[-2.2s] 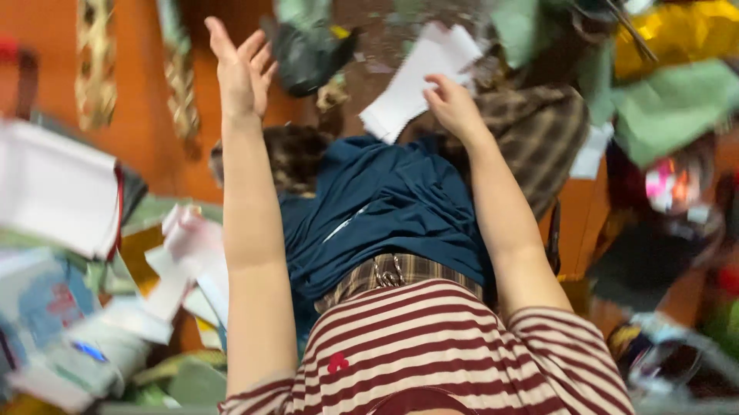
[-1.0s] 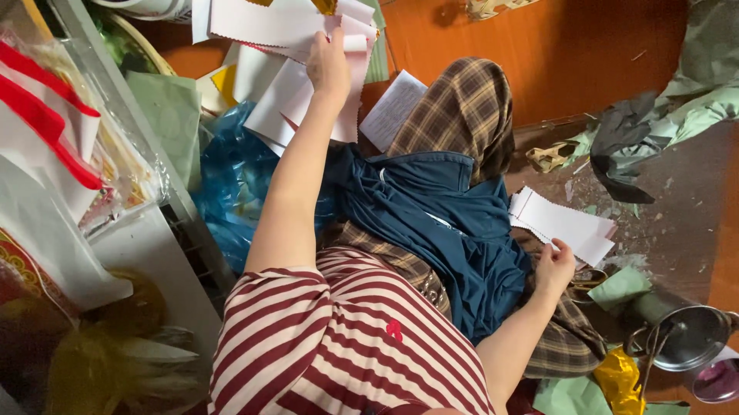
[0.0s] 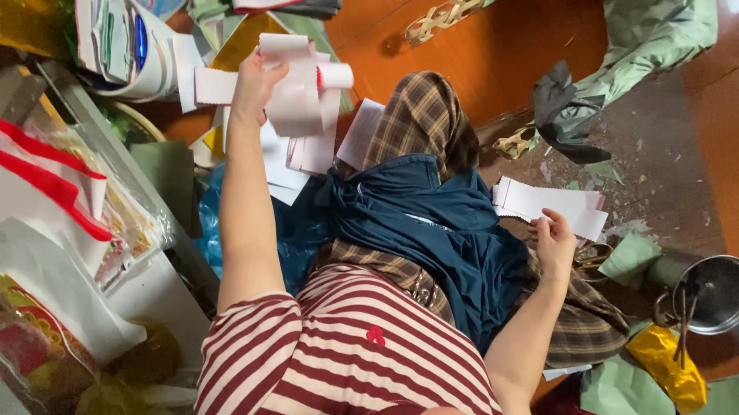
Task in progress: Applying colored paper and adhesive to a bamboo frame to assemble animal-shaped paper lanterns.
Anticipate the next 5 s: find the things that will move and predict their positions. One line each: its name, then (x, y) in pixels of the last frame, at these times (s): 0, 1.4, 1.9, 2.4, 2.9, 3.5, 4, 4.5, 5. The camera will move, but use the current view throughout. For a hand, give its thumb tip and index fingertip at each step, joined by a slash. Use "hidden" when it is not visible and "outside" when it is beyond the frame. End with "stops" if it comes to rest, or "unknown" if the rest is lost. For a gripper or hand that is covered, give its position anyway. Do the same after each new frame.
bamboo animal frame partly covered in green paper: (658, 29) (658, 29) (658, 29) (691, 82) (694, 40) (661, 42) (640, 48) (636, 53) (644, 58)
bunch of white-backed serrated paper strips: (294, 86) (580, 374) (521, 356) (557, 396) (557, 396) (557, 396) (557, 396) (479, 297) (491, 300)
crumpled black paper piece: (566, 113) (566, 113) (566, 113) (558, 168) (568, 161) (536, 180) (524, 186) (526, 188) (531, 186)
left hand: (286, 67)/(286, 47) (515, 276)/(542, 278) (491, 278)/(493, 275) (550, 193)/(547, 194) (599, 175)/(590, 140) (573, 183)/(563, 184) (570, 197)/(558, 192) (564, 199)/(553, 190) (562, 203)/(559, 188)
right hand: (542, 217)/(544, 209) outside (544, 404)/(553, 401) (581, 209)/(573, 217) (579, 189)/(581, 199) (561, 192)/(560, 192) (556, 188)/(555, 185) (470, 295)/(499, 276) (508, 303)/(521, 296)

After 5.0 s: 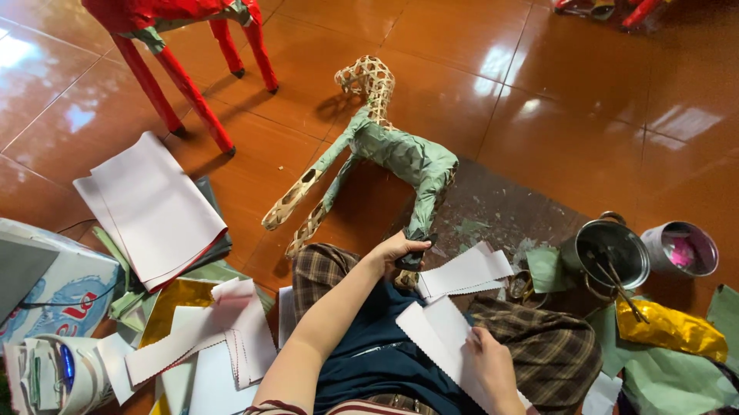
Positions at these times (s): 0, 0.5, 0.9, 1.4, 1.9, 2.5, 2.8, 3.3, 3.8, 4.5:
bamboo animal frame partly covered in green paper: (398, 152) (404, 149) (403, 146) (429, 141) (442, 133) (417, 143) (408, 152) stops
red paper strip with white back: hidden hidden (475, 308) (621, 290) (625, 220) (599, 342) (498, 278) (465, 272) (455, 265) (457, 258)
bunch of white-backed serrated paper strips: (448, 346) (451, 344) (442, 321) stops
crumpled black paper piece: (413, 249) (412, 251) (410, 250) (409, 255) (410, 249) (414, 252) (413, 254) hidden hidden (401, 259)
left hand: (430, 244)/(424, 237) (426, 247)/(422, 240) (426, 244)/(420, 234) (429, 243)/(424, 235) (429, 240)/(423, 229) (427, 233)/(423, 236) (419, 227)/(426, 242) (391, 233)/(405, 239) (400, 233)/(402, 232) (382, 236)/(385, 241)
right hand: (468, 341)/(473, 328) (460, 347)/(472, 342) (488, 324)/(487, 326) (633, 275)/(635, 277) (616, 242)/(620, 241) (560, 249)/(559, 250) (450, 244)/(449, 225) (409, 255)/(413, 233) (422, 264)/(405, 281) (430, 257)/(428, 252)

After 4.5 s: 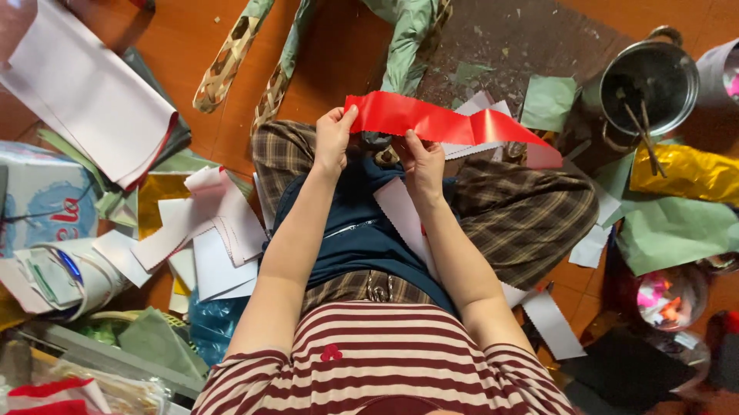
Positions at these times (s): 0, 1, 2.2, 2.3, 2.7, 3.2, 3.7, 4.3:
bamboo animal frame partly covered in green paper: (398, 14) (409, 13) outside outside outside outside outside outside
red paper strip with white back: (450, 124) (469, 135) (499, 155) (500, 152) (320, 56) (474, 91) (465, 101) (502, 133)
crumpled black paper piece: (375, 139) hidden hidden hidden (400, 141) hidden hidden hidden
left hand: (353, 107)/(357, 113) (398, 119)/(391, 115) (416, 126)/(393, 89) (415, 124)/(383, 79) (401, 5)/outside (418, 94)/(405, 60) (419, 116)/(400, 99) (415, 120)/(404, 106)
right hand: (412, 132)/(409, 125) (408, 133)/(405, 126) (414, 91)/(403, 107) (417, 87)/(405, 99) (426, 79)/(424, 82) (439, 98)/(430, 93) (497, 99)/(491, 89) (412, 86)/(407, 97)

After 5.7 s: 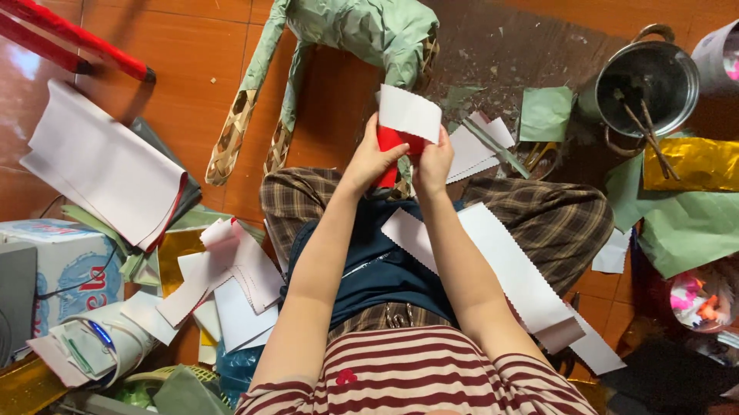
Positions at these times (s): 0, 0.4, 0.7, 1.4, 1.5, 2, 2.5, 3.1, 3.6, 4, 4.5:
bamboo animal frame partly covered in green paper: (358, 23) (349, 23) (350, 15) (332, 10) (339, 12) (349, 21) (334, 8) (351, 14) (347, 25) (351, 29) (355, 16)
red paper strip with white back: (404, 127) (446, 134) (398, 132) (376, 143) (362, 31) (407, 104) (430, 98) (443, 103) (436, 112) (398, 114) (384, 135)
left hand: (407, 145)/(380, 109) (406, 143)/(374, 112) (407, 138)/(384, 105) (368, 56)/(332, 7) (407, 62)/(397, 7) (405, 104)/(410, 105) (398, 107)/(399, 104) (398, 136)/(373, 111) (393, 119)/(394, 122) (402, 124)/(397, 131) (374, 88)/(384, 91)
right hand: (427, 133)/(427, 116) (497, 137)/(498, 133) (399, 96)/(384, 115) (387, 99)/(408, 78) (390, 102)/(411, 80) (429, 96)/(425, 87) (482, 89)/(485, 79) (492, 95)/(498, 88) (505, 104)/(503, 107) (411, 110)/(409, 117) (404, 75)/(380, 82)

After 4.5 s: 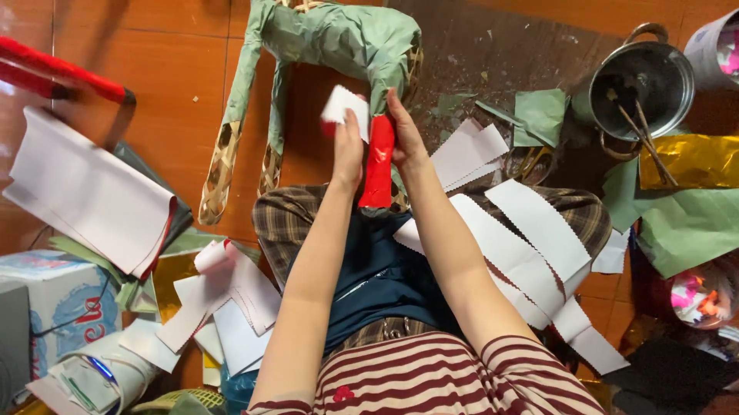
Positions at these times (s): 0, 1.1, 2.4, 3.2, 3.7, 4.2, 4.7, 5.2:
bamboo animal frame partly covered in green paper: (341, 37) (326, 37) (340, 24) (330, 16) (347, 12) outside outside outside
red paper strip with white back: (379, 150) (380, 94) (388, 114) (381, 118) (395, 106) outside outside outside
crumpled black paper piece: (374, 212) (365, 210) hidden (378, 192) (387, 179) (520, 62) (526, 43) (526, 43)
left hand: (365, 106)/(375, 107) (393, 119)/(381, 75) (402, 170)/(374, 122) unknown
right hand: (394, 90)/(371, 98) (402, 75)/(400, 79) (406, 62)/(408, 52) (417, 42)/(413, 48) (423, 85)/(430, 74) (495, 82)/(512, 44) (629, 177)/(619, 185) (675, 313)/(674, 324)

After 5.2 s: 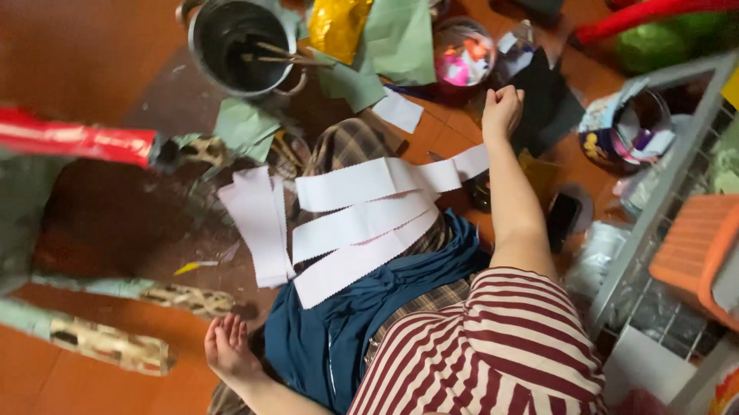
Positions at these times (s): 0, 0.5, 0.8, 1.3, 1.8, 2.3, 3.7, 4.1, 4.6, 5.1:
bamboo animal frame partly covered in green paper: (21, 213) (21, 213) (21, 213) (21, 213) (21, 213) (21, 213) (21, 213) outside (10, 214) (146, 283)
red paper strip with white back: (75, 138) (75, 138) (75, 138) (75, 138) (75, 138) (75, 138) (75, 138) (48, 116) (90, 125) (149, 112)
crumpled black paper piece: (164, 152) (164, 152) (164, 152) (164, 152) (164, 152) (164, 152) (164, 152) (135, 121) (173, 128) (183, 114)
black paper sheet with folded corner: (540, 98) (553, 101) (535, 94) (334, 105) (248, 291) (250, 308) (278, 272) (271, 295) (270, 307) (255, 283)
left hand: (215, 329)/(217, 319) (223, 324)/(225, 316) (223, 322)/(225, 314) (279, 272)/(278, 265) (252, 285)/(252, 282) (264, 284)/(264, 286) outside (130, 291)/(138, 273) (190, 317)/(198, 286) (285, 313)/(233, 297)
right hand: (488, 88)/(497, 94) (520, 100)/(523, 101) (509, 104)/(520, 107) (325, 160)/(327, 156) (264, 284)/(262, 278) (274, 288)/(258, 278) (277, 236)/(269, 237) (286, 260)/(279, 261) (282, 275)/(275, 275) (248, 235)/(232, 229)

